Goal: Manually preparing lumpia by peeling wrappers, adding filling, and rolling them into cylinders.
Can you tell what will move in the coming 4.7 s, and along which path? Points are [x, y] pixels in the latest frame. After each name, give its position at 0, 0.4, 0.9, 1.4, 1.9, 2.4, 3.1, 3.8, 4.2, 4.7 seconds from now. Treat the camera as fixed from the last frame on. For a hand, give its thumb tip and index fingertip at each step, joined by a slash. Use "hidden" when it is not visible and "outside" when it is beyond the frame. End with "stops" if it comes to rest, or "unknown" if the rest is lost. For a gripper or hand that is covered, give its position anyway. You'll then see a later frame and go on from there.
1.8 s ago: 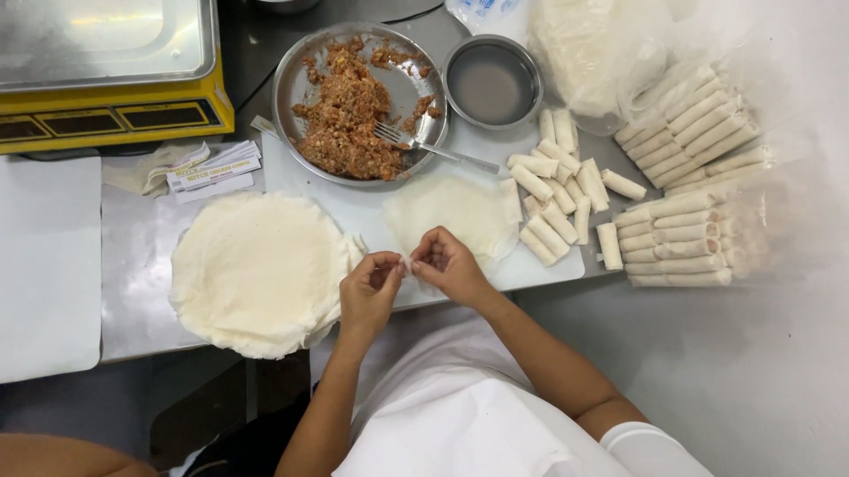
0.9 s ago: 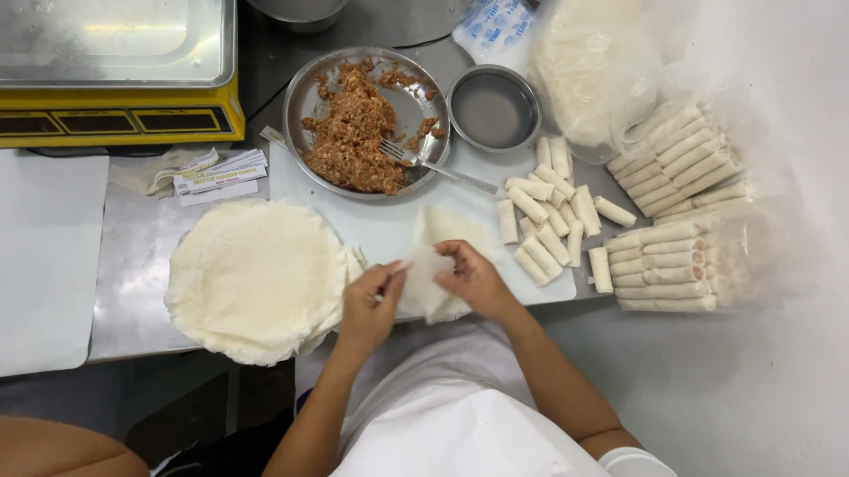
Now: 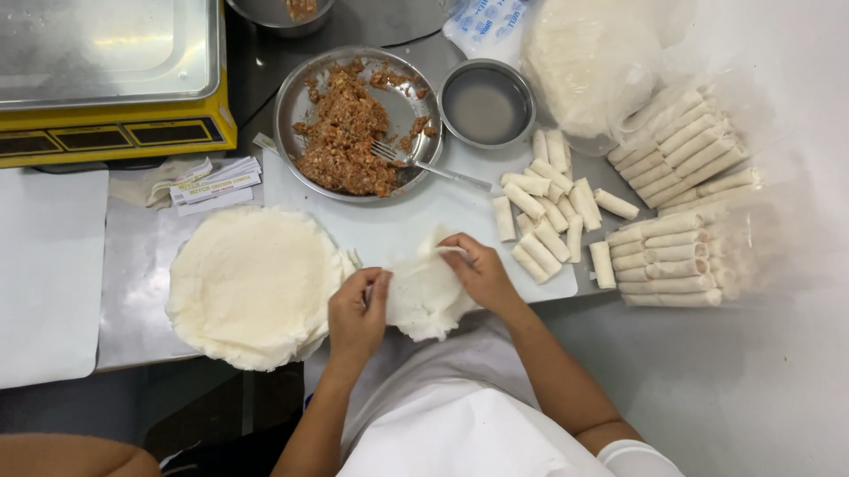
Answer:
thin lumpia wrapper: [438, 285] [436, 281] [426, 277] [439, 290] [426, 258] [413, 265] [426, 257] stops
thin lumpia wrapper: [409, 291] [398, 285] [328, 289] [246, 287] [258, 288] stops
metal fork: [431, 168] [431, 168] [431, 168] [431, 168] [431, 168] [431, 168] [438, 131] [490, 275] [445, 155] [476, 275]
left hand: [384, 275]/[390, 277] [364, 261]/[376, 266] [265, 274]/[282, 278] [365, 297]/[296, 229] [380, 298]/[392, 291] [380, 311]/[389, 299] [436, 319]/[437, 310] [429, 312]/[433, 308] [432, 304]/[434, 302] [433, 315]/[438, 312]
right hand: [446, 253]/[437, 249] [467, 247]/[454, 247] [476, 235]/[467, 237] [444, 276]/[429, 268] [459, 312]/[455, 293] [413, 227]/[426, 204] [461, 147]/[458, 128] [531, 267]/[517, 268] [465, 156]/[457, 155] [504, 270]/[491, 272]

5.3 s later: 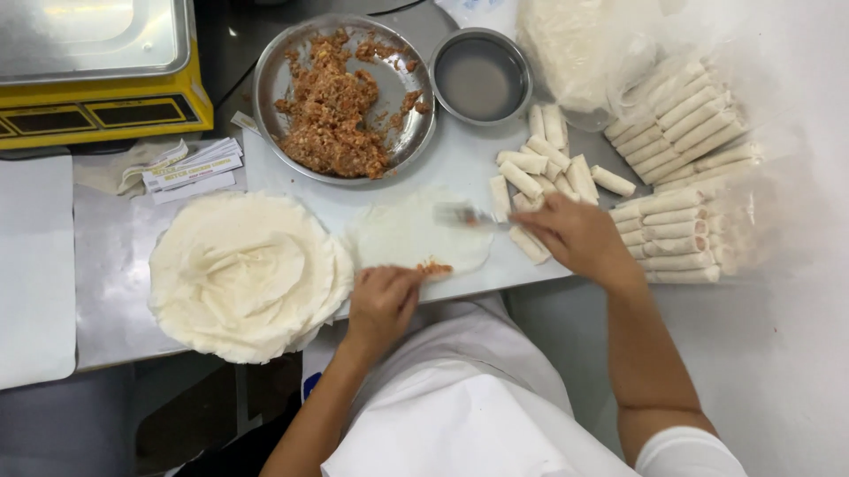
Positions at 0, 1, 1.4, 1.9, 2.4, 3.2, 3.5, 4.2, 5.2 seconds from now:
thin lumpia wrapper: [418, 236] [411, 244] [414, 235] [422, 237] [429, 228] [420, 233] [418, 259] [418, 248] [421, 257]
metal fork: [494, 220] [419, 175] [427, 151] [426, 137] stops
left hand: [417, 284]/[423, 276] [428, 271]/[430, 265] [406, 266]/[415, 252] [395, 256]/[393, 251] [421, 271]/[429, 255] [413, 269]/[423, 250] [408, 292]/[417, 279] [404, 283]/[405, 271] [415, 268]/[413, 255]
right hand: [524, 225]/[510, 218] [424, 235]/[429, 222] [442, 193]/[439, 181] [458, 241]/[451, 235] [441, 257]/[431, 250] [444, 274]/[428, 263] [427, 282]/[413, 230] [438, 283]/[435, 274] [420, 269]/[419, 253]

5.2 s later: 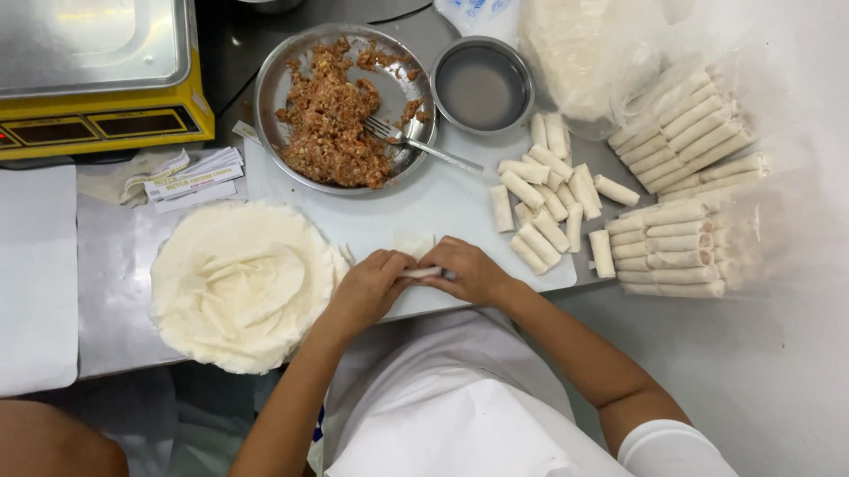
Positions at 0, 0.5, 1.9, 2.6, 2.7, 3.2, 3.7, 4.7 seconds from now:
thin lumpia wrapper: [419, 269] [415, 251] hidden hidden hidden hidden hidden hidden
thin lumpia wrapper: [245, 288] [245, 288] [248, 289] [251, 280] [251, 277] [233, 276] [290, 268] [422, 249]
clear plastic bag of lumpia rolls: [681, 246] [681, 246] [681, 246] [698, 239] [691, 239] [692, 236] [686, 244] [686, 244]
left hand: [413, 280]/[411, 267] [403, 241]/[401, 244] [296, 294]/[290, 278] [284, 279]/[275, 264] [284, 282]/[274, 265] [243, 291]/[223, 274] unknown
right hand: [418, 281]/[417, 266] [422, 244]/[424, 238] [687, 271]/[733, 264] [661, 270]/[713, 286] [652, 271]/[704, 285] [657, 269]/[723, 282] [674, 312]/[744, 310] [475, 289]/[462, 288]

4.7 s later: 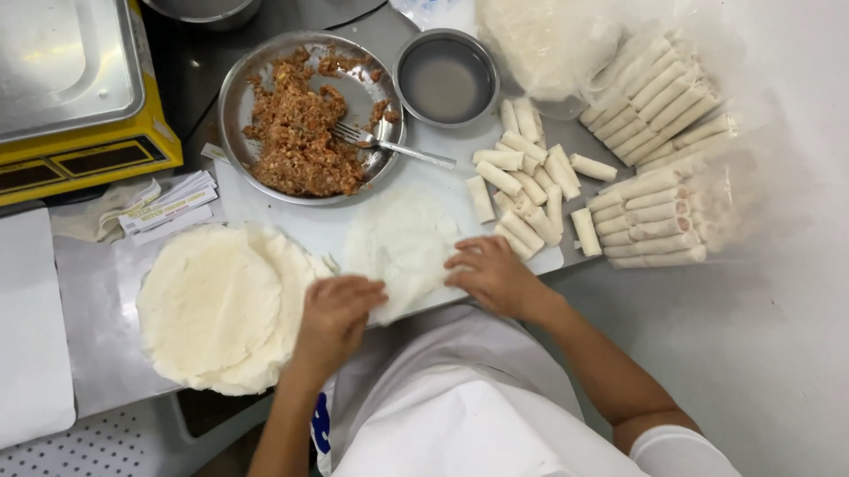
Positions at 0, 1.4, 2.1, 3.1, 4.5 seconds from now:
metal fork: [395, 147] [397, 123] [455, 282] [462, 290] [399, 152]
left hand: [365, 302]/[384, 298] [420, 316]/[422, 308] [417, 328]/[423, 322] [415, 334]/[425, 322] [395, 286]/[391, 272]
right hand: [459, 282]/[447, 283] [426, 131]/[409, 132] [490, 269]/[475, 273] [501, 268]/[484, 272] [424, 276]/[417, 262]

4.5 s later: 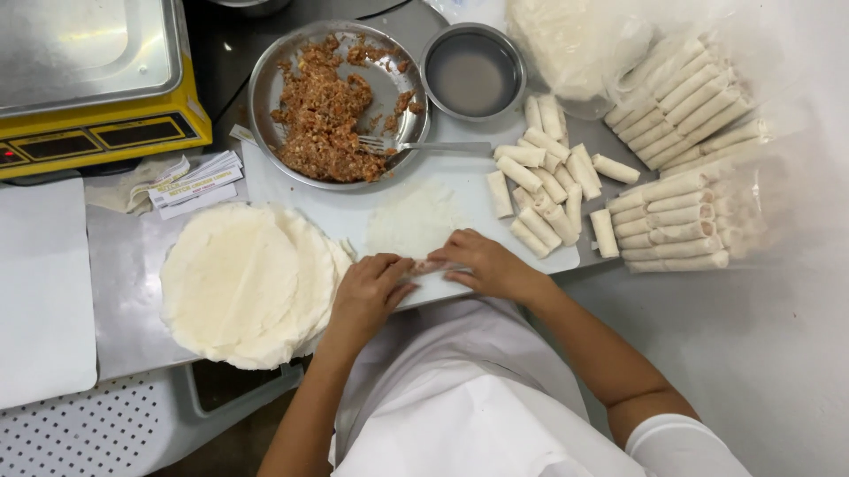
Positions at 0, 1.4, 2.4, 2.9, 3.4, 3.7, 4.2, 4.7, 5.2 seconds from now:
thin lumpia wrapper: [418, 241] [417, 222] [422, 260] [425, 261] [427, 269] [427, 266] [425, 258] [427, 250] [428, 246]
left hand: [410, 277]/[406, 263] [420, 260]/[430, 238] [414, 303]/[428, 290] [424, 311]/[436, 292] [419, 309]/[435, 294] [416, 308]/[437, 290] [420, 280]/[420, 265] [419, 250]/[423, 243] [417, 261]/[421, 248]
right hand: [439, 269]/[433, 255] [432, 266]/[421, 252] [424, 254]/[439, 204] [436, 272]/[438, 219] [414, 269]/[414, 215] [434, 266]/[429, 218] [436, 280]/[431, 267] [426, 254]/[424, 235] [430, 261]/[429, 248]

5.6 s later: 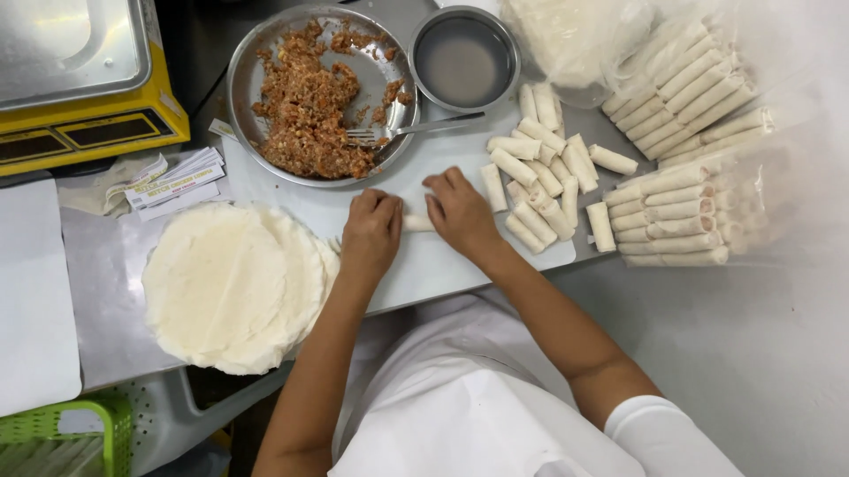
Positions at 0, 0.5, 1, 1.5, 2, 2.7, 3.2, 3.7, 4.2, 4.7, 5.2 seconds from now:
thin lumpia wrapper: hidden hidden hidden [288, 281] [389, 240] [386, 248] [386, 250] [390, 254] [410, 271] [403, 270] [415, 276]
left hand: [399, 206]/[398, 205] [408, 223]/[412, 198] [446, 265]/[456, 241] [253, 300]/[256, 298] [346, 288]/[340, 269] [369, 293]/[355, 280] [364, 304]/[358, 294] [376, 320]/[375, 294] [366, 283]/[357, 258] [364, 297]/[357, 278] [374, 304]/[369, 289]
right hand: [426, 201]/[423, 190] [424, 228]/[425, 204] [568, 213]/[583, 194] [469, 254]/[465, 222] [434, 247]/[436, 224] [381, 296]/[379, 285] [384, 293]/[383, 285] [370, 293]/[368, 278] [396, 329]/[394, 321] [385, 295]/[384, 269] [388, 307]/[390, 285]

